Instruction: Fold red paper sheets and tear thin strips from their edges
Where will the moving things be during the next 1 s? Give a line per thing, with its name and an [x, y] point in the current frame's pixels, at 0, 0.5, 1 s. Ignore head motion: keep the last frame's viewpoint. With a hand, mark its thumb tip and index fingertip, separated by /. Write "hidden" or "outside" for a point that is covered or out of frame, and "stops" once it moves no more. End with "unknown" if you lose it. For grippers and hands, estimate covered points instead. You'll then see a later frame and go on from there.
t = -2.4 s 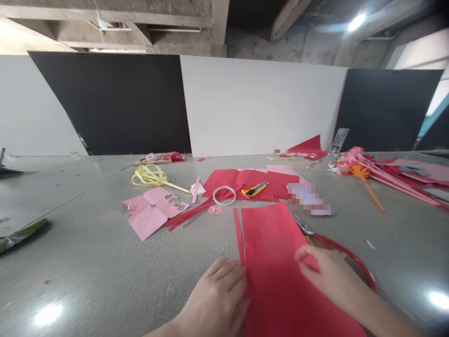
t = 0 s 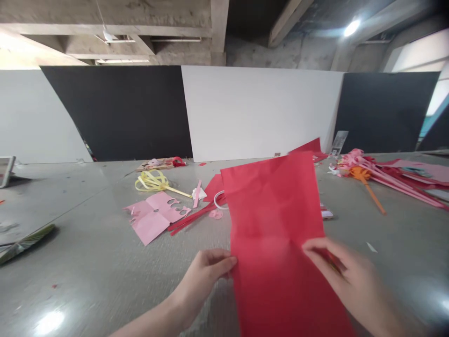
folded red paper sheet: [279, 245] [287, 242] [248, 265]
left hand: [238, 257]/[239, 273] [239, 259]/[244, 274] [198, 228]/[205, 236]
right hand: [309, 252]/[305, 251] [315, 247]/[311, 243] [352, 236]/[343, 220]

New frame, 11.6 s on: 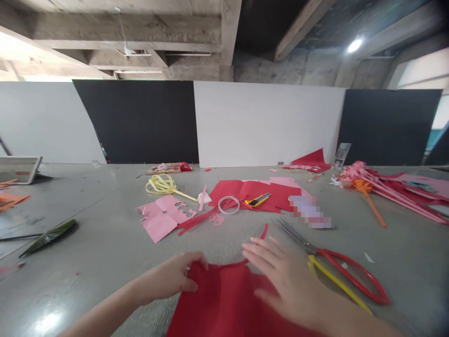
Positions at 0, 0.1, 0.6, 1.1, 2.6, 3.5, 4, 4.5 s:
folded red paper sheet: [235, 301] [231, 303] [232, 305] [230, 305] [227, 302] [225, 293] [228, 252] [268, 276]
left hand: [194, 287]/[206, 274] [191, 285]/[201, 273] [205, 293]/[224, 289] [231, 267]/[230, 269] [174, 260]/[175, 259] [222, 240]/[223, 246] [202, 240]/[201, 252] [244, 287]/[236, 277]
right hand: [260, 284]/[242, 252] [246, 287]/[232, 256] [244, 296]/[232, 282] [248, 292]/[239, 285] [249, 294]/[238, 284] [270, 246]/[260, 241] [279, 226]/[281, 218] [286, 251]/[279, 240]

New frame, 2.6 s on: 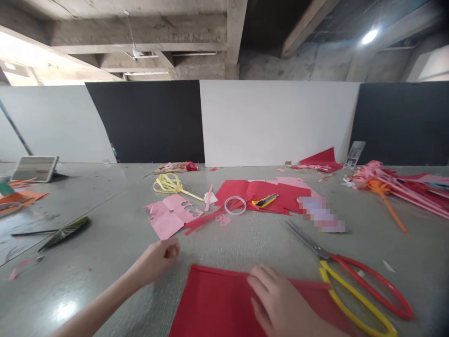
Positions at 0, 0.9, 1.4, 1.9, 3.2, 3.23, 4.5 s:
folded red paper sheet: [235, 304] [232, 296] [236, 254] [278, 280] [280, 278] stops
left hand: [181, 259]/[182, 258] [230, 241]/[230, 247] [209, 240]/[209, 252] [253, 291]/[244, 280] [243, 299]/[254, 287] [243, 299]/[254, 287] [247, 301]/[255, 283]
right hand: [257, 297]/[246, 287] [279, 249]/[268, 243] [290, 228]/[291, 219] [297, 255]/[288, 243] [317, 278]/[310, 282] [318, 279]/[311, 283] [313, 273]/[302, 263]

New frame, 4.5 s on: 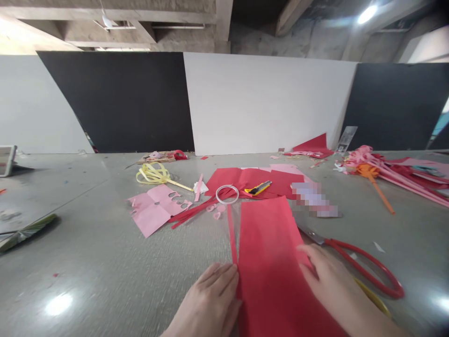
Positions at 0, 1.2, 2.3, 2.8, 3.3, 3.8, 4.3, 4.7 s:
folded red paper sheet: [274, 267] [278, 268] [273, 259] [277, 266] [278, 267] [278, 262] [276, 246] [269, 250]
left hand: [239, 298]/[247, 278] [236, 298]/[247, 272] [247, 304]/[251, 279] [245, 304]/[251, 279] [245, 305]/[251, 278] [246, 303]/[255, 291] [248, 306]/[251, 303] [248, 303]/[255, 296]
right hand: [308, 261]/[295, 251] [310, 275]/[298, 251] [300, 259]/[286, 241] [310, 275]/[299, 256] [315, 281]/[300, 254] [312, 271]/[298, 243] [317, 262]/[301, 232] [305, 256]/[290, 224]

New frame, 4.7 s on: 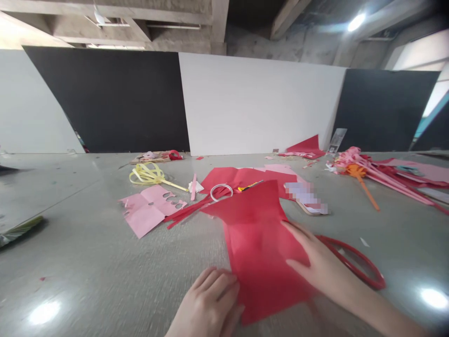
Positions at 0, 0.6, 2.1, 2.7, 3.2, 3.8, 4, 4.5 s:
folded red paper sheet: [261, 248] [269, 254] [266, 251] [272, 252] [277, 255] stops
left hand: [241, 299]/[248, 293] [240, 294]/[246, 295] [236, 314]/[254, 307] outside/[253, 310] outside/[251, 308] [239, 336]/[253, 307] [240, 327]/[255, 314] [241, 326]/[259, 315]
right hand: [295, 253]/[282, 222] [303, 270]/[292, 237] [304, 265]/[293, 263] [309, 273]/[299, 269] [317, 281]/[307, 279] [324, 287]/[309, 278] stops

